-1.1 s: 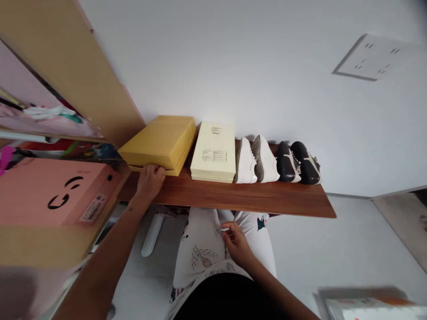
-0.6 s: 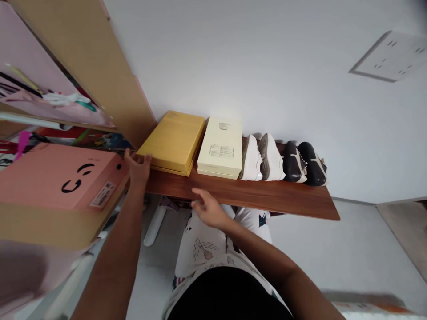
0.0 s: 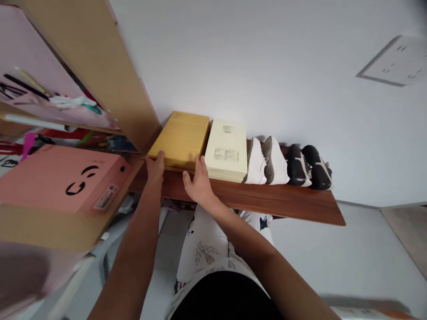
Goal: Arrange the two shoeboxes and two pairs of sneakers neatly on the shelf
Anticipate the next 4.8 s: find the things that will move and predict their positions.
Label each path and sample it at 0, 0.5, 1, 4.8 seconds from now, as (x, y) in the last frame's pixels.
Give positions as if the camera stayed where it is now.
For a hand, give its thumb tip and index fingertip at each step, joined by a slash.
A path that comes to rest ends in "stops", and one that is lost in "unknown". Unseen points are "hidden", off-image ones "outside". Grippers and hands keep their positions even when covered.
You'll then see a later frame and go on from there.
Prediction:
left hand: (163, 154)/(155, 152) (159, 154)/(152, 153) (160, 189)/(160, 185) (161, 163)/(164, 165)
right hand: (184, 175)/(194, 159) (180, 173)/(197, 158) (202, 221)/(195, 219) (190, 152)/(201, 142)

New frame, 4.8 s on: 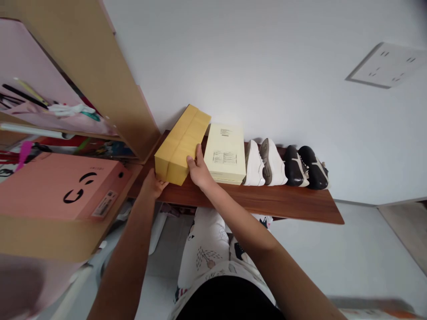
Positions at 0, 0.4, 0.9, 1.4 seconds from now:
yellow shoebox: (181, 145) (169, 139) (168, 142) (171, 145)
left hand: (159, 166)/(162, 169) (139, 159)/(135, 158) (140, 153)/(134, 151) (144, 154)/(139, 153)
right hand: (188, 155)/(199, 144) (183, 155)/(186, 151) (180, 158)/(184, 157) unknown

